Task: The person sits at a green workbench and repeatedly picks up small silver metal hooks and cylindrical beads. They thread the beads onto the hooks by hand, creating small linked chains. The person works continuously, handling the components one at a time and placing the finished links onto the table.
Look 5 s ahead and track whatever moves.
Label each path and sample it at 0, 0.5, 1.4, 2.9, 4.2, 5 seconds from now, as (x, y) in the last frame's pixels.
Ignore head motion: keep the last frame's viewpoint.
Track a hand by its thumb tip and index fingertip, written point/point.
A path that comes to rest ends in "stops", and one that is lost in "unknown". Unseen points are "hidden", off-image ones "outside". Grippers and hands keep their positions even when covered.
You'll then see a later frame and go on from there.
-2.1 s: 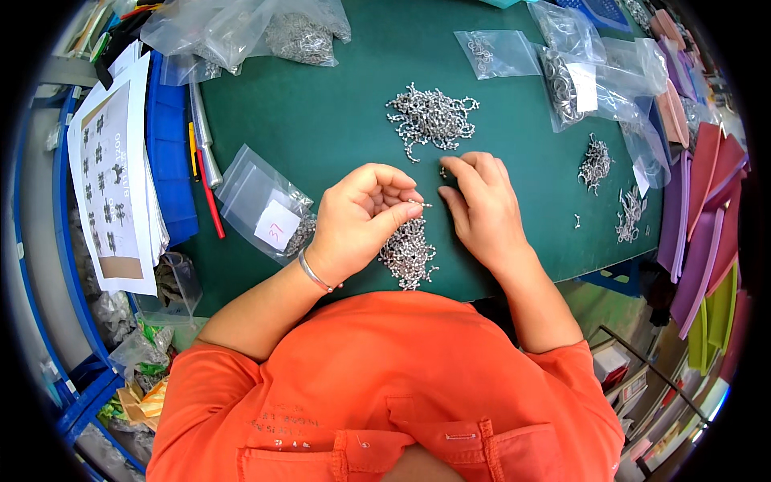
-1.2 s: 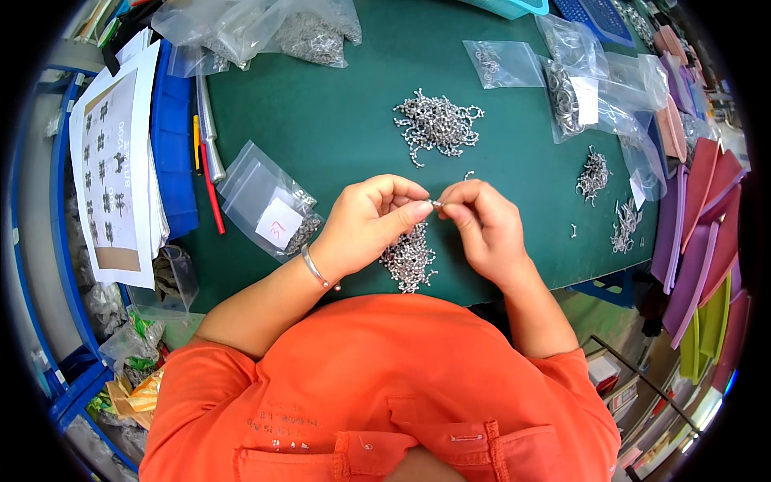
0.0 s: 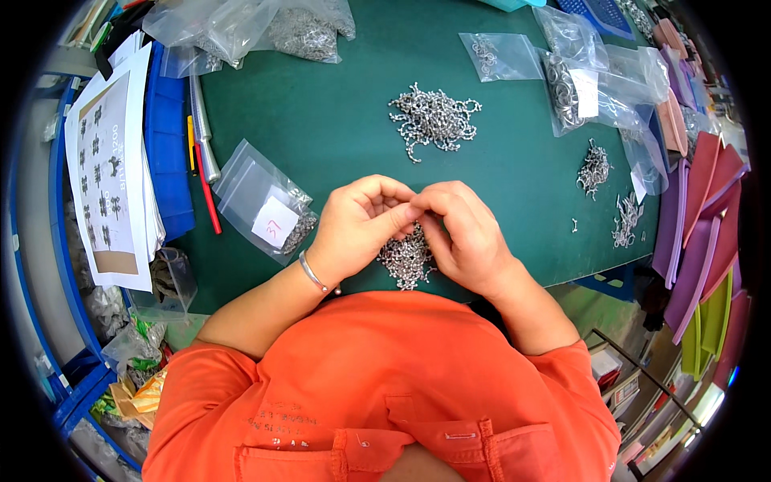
small curved silver metal link: (440, 192) (406, 200) hidden hidden hidden hidden
small curved silver metal link: hidden hidden hidden hidden (445, 158) (442, 174)
left hand: (414, 207)/(413, 199) (395, 207)/(389, 176) (423, 222)/(427, 213) (407, 216)/(407, 197) (416, 205)/(418, 196) (408, 217)/(408, 210)
right hand: (428, 213)/(422, 198) (443, 188)/(430, 178) (453, 214)/(463, 216) (452, 183)/(463, 177) (432, 210)/(441, 200) (449, 182)/(453, 172)

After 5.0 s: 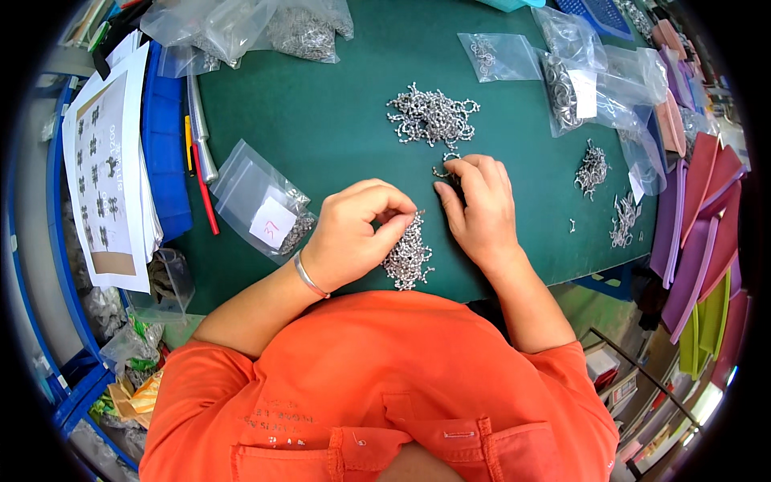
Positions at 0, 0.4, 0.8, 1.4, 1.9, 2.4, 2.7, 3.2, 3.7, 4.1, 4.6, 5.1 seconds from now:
small curved silver metal link: (440, 174) (428, 189) (418, 204) (418, 200) hidden hidden hidden hidden hidden hidden hidden hidden
small curved silver metal link: hidden hidden hidden (457, 177) (430, 203) (422, 212) (419, 220) hidden hidden hidden hidden hidden
small curved silver metal link: hidden hidden hidden hidden hidden hidden hidden (446, 165) (442, 169) (422, 208) (420, 210) hidden
small curved silver metal link: hidden hidden hidden hidden hidden hidden hidden hidden hidden hidden (464, 186) (425, 215)
left hand: (406, 217)/(406, 210) (417, 216)/(413, 207) (408, 201)/(407, 196) (406, 205)/(401, 180) (409, 233)/(407, 219) (411, 216)/(407, 190) (410, 226)/(408, 218) (410, 211)/(409, 199) (412, 209)/(412, 191) (407, 209)/(407, 201) (406, 214)/(402, 186) (421, 227)/(417, 214)
right hand: (447, 181)/(451, 172) (436, 196)/(440, 191) (462, 161)/(467, 149) (466, 172)/(466, 164) (442, 206)/(442, 200) (462, 188)/(460, 176) (459, 186)/(462, 179) (452, 183)/(458, 176) (451, 177)/(454, 171) (444, 216)/(445, 205) (474, 175)/(475, 172) (437, 223)/(437, 217)

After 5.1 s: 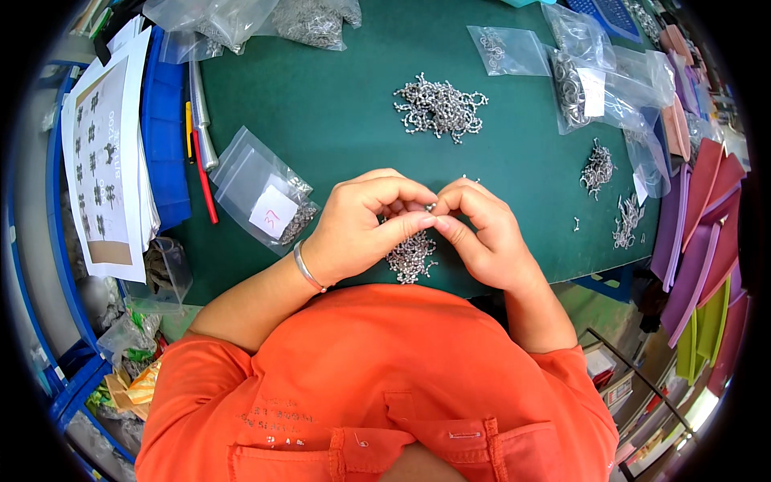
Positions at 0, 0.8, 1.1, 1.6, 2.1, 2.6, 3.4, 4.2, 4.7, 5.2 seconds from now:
small curved silver metal link: (471, 178) (439, 214) hidden hidden hidden hidden hidden hidden hidden hidden
small curved silver metal link: hidden hidden hidden hidden (443, 172) (429, 191) hidden hidden hidden hidden
left hand: (425, 220)/(422, 207) (422, 219)/(426, 205) (416, 227)/(413, 216) (397, 156)/(406, 126) (420, 182)/(430, 160) (411, 192)/(415, 177) (417, 209)/(421, 196) (412, 205)/(415, 196) (402, 222)/(403, 214) (418, 207)/(418, 199)
right hand: (442, 217)/(442, 211) (448, 214)/(448, 212) (430, 164)/(416, 139) (482, 181)/(470, 163) (451, 183)/(453, 175) (455, 158)/(459, 150) (432, 212)/(444, 191) (441, 212)/(459, 201) (479, 190)/(480, 174) (459, 193)/(460, 179)

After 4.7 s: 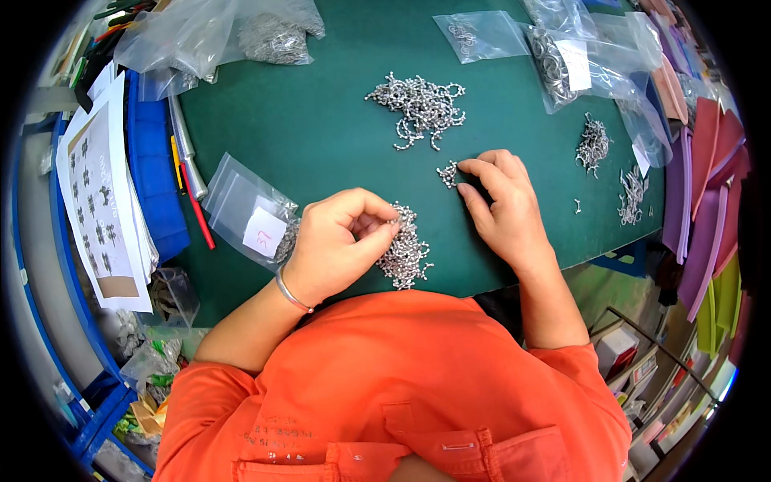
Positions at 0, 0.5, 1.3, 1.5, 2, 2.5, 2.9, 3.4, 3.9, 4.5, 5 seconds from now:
small curved silver metal link: hidden (439, 173) (412, 208) (411, 210) hidden hidden hidden hidden hidden hidden hidden
small curved silver metal link: hidden hidden hidden hidden hidden hidden (436, 178) (430, 196) (426, 215) hidden hidden
small curved silver metal link: hidden hidden hidden hidden hidden hidden hidden (436, 176) (436, 176) (429, 195) hidden
left hand: (392, 227)/(391, 218) (404, 210)/(404, 201) (399, 217)/(391, 172) (395, 215)/(395, 195) (413, 218)/(408, 198) (397, 220)/(397, 210) (407, 225)/(406, 210) (412, 209)/(410, 181) (412, 218)/(411, 192) (397, 221)/(399, 209) (395, 207)/(395, 193)
right hand: (469, 183)/(467, 167) (446, 190)/(444, 176) (454, 176)/(455, 163) (453, 171)/(455, 164) (432, 207)/(432, 199) (449, 182)/(448, 176) (444, 183)/(449, 176) (433, 201)/(452, 184) (440, 200)/(444, 196) (437, 195)/(440, 192) (429, 171)/(411, 152)

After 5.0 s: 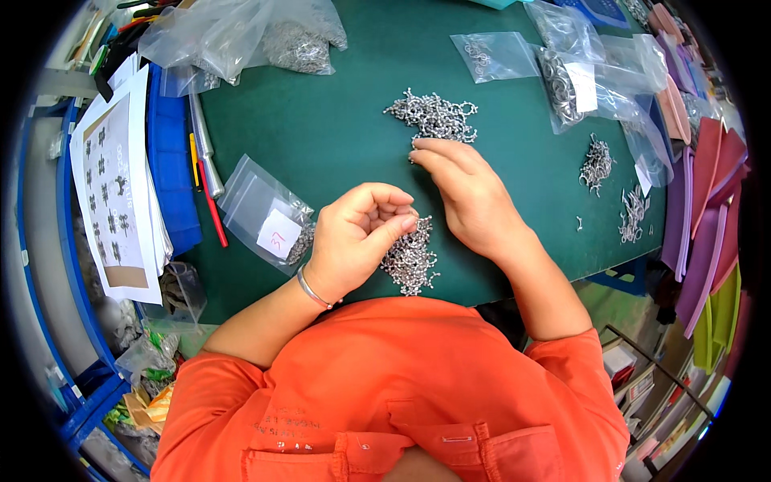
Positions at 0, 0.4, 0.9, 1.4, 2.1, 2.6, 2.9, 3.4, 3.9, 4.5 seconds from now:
small curved silver metal link: hidden hidden (438, 194) (417, 213) hidden hidden hidden hidden hidden hidden
small curved silver metal link: hidden hidden hidden hidden (442, 212) (420, 213) hidden hidden hidden hidden
small curved silver metal link: hidden hidden hidden hidden hidden hidden (434, 186) (428, 192) (416, 214) hidden
small curved silver metal link: hidden hidden hidden hidden hidden hidden (421, 181) (421, 181) (421, 181) (428, 197)
left hand: (408, 217)/(408, 204) (405, 235)/(414, 229) (407, 217)/(411, 204) (411, 217)/(410, 209) (418, 238)/(414, 224) (408, 218)/(401, 196) (410, 231)/(409, 217) (412, 215)/(414, 205) (407, 217)/(411, 207) (405, 244)/(406, 236)
right hand: (440, 184)/(425, 166) (482, 180)/(475, 165) (446, 200)/(449, 194) (444, 204)/(440, 193) (440, 219)/(450, 206) (442, 178)/(436, 166) (449, 186)/(449, 181) (439, 201)/(445, 193) (429, 214)/(431, 209) (437, 199)/(443, 194)

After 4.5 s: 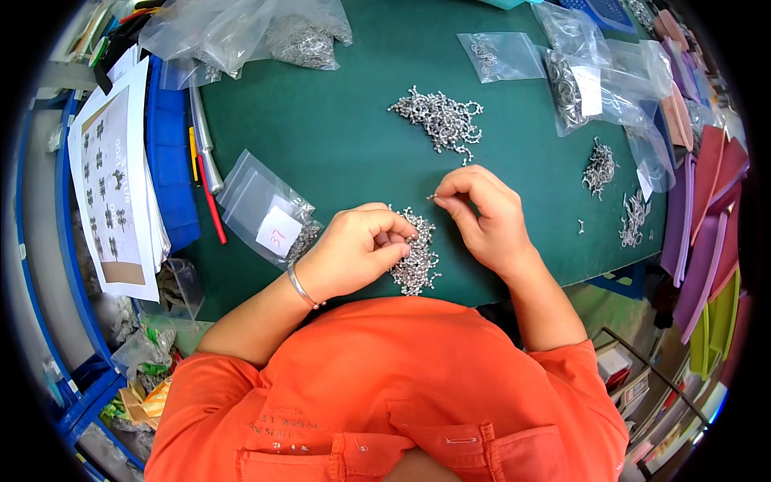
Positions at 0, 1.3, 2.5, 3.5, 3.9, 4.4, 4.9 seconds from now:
small curved silver metal link: hidden hidden hidden (450, 169) (424, 207) (419, 205) hidden
left hand: (407, 244)/(408, 236) (411, 230)/(414, 216) (416, 224)/(418, 209) (405, 238)/(408, 232) (413, 207)/(417, 199) (404, 208)/(413, 198) (410, 236)/(416, 224)
right hand: (440, 199)/(447, 194) (451, 197)/(453, 190) (443, 213)/(444, 204) (460, 176)/(464, 172) (435, 213)/(441, 209) (447, 172)/(453, 169) (445, 182)/(446, 176)

